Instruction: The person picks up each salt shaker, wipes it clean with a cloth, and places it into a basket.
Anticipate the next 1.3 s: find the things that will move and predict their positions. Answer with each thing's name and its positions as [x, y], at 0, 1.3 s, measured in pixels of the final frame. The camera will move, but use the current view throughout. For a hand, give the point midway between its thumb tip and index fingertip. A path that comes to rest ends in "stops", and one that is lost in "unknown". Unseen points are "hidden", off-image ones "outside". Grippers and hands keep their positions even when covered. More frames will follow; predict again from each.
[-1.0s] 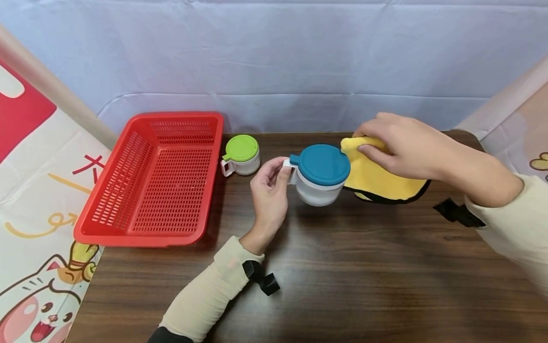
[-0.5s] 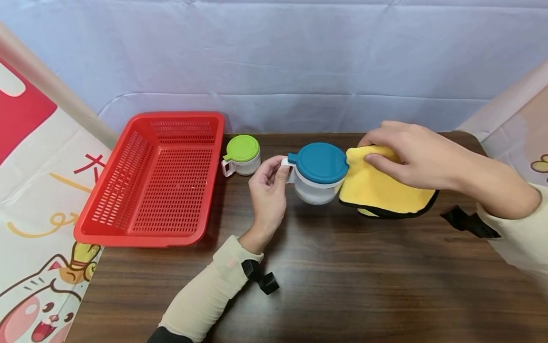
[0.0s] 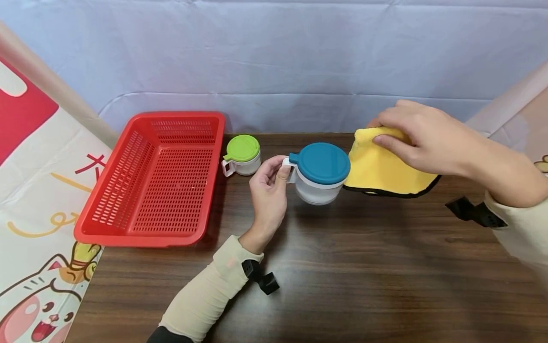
yellow cloth with black trim: [390, 167] [354, 130]
right hand: [376, 139] [314, 145]

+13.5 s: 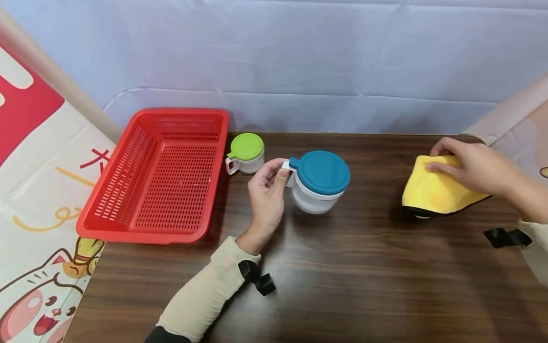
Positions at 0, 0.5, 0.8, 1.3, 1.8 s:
white salt shaker with blue lid: [320, 182] [317, 182] [312, 182] [293, 181] [244, 164]
yellow cloth with black trim: [441, 188] [429, 209] [431, 219] stops
left hand: [295, 165] [293, 165] [287, 165] [266, 164] [216, 146]
right hand: [435, 161] [432, 184] [426, 192] [423, 196] [423, 196]

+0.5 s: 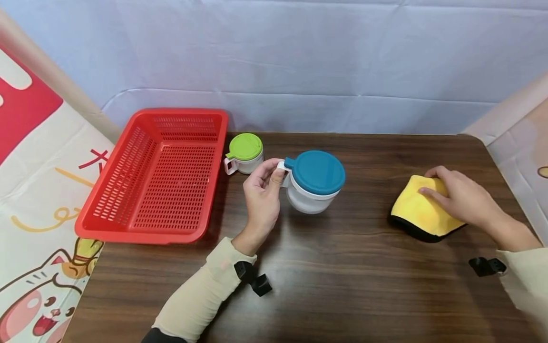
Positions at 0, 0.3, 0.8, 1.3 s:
white salt shaker with blue lid: [315, 182] [310, 182] [291, 181] [242, 164]
yellow cloth with black trim: [426, 209] [428, 218] stops
left hand: [291, 165] [285, 165] [265, 164] [215, 146]
right hand: [429, 184] [423, 191] [421, 196] [421, 196]

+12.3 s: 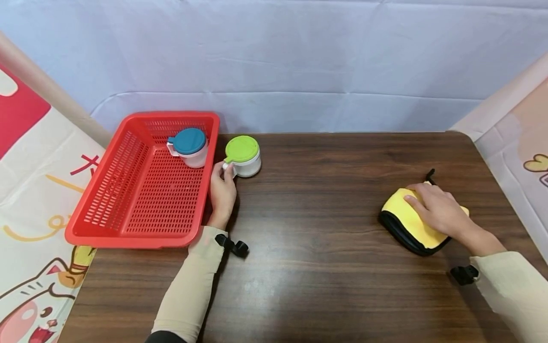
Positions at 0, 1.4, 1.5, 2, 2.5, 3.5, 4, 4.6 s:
white salt shaker with green lid: [243, 156] [273, 159] [274, 158] [277, 158] [281, 156] [294, 156] [305, 167] [316, 164]
yellow cloth with black trim: [419, 219] [419, 219] [416, 219] [413, 217] [409, 214] [375, 213] [345, 210] [327, 203]
left hand: [237, 163] [262, 165] [263, 165] [265, 162] [269, 160] [280, 157] [290, 165] [299, 167]
right hand: [412, 192] [414, 191] [415, 191] [417, 188] [413, 187] [375, 191] [335, 189] [317, 182]

